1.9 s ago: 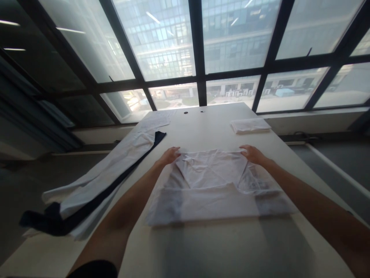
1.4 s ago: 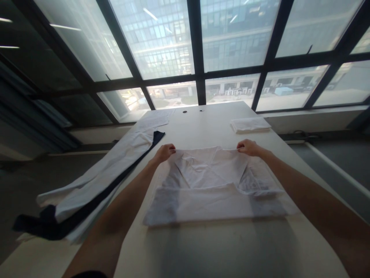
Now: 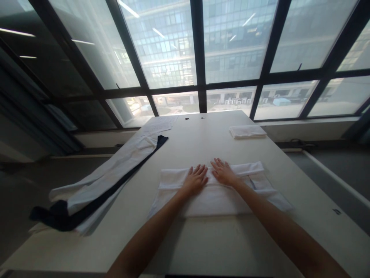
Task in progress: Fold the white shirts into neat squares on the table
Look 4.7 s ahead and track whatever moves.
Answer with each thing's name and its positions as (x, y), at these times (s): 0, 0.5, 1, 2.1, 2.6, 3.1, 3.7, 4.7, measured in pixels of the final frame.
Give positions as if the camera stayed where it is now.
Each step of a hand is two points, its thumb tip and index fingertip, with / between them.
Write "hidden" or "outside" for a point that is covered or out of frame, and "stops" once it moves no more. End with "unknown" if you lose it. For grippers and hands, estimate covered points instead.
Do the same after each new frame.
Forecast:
white shirt: (214, 189) (212, 191) (212, 189) (215, 189) (215, 190) (212, 190) (210, 194) (195, 190)
left hand: (207, 177)/(208, 168) (207, 178)/(208, 168) (209, 183)/(211, 180) (205, 174)/(207, 169) (174, 180)/(173, 171) (222, 180)/(222, 170) (231, 187)/(232, 178) (218, 173)/(209, 162)
right hand: (214, 169)/(211, 162) (240, 167)/(241, 159) (263, 158)/(259, 152) (229, 172)/(224, 170) (230, 177)/(227, 168) (271, 168)/(268, 163) (269, 186)/(266, 182) (221, 208)/(215, 191)

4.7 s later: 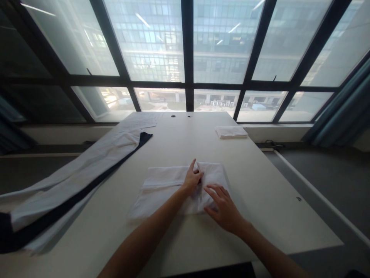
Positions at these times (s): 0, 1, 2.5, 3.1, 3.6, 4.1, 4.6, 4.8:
white shirt: (182, 190) (187, 191) (189, 190) (183, 192) (184, 189) (196, 188) (198, 188) (200, 188)
left hand: (205, 172)/(197, 161) (209, 183)/(209, 172) (181, 170)/(176, 164) (143, 182)/(139, 181) (153, 183)/(151, 184) (189, 177)/(188, 166) (188, 172)/(191, 166) (188, 178)/(190, 168)
right hand: (208, 206)/(203, 189) (219, 171)/(219, 163) (209, 176)/(210, 167) (202, 183)/(201, 172) (202, 182)/(200, 172) (202, 182)/(200, 172) (200, 183)/(198, 172) (193, 196)/(187, 182)

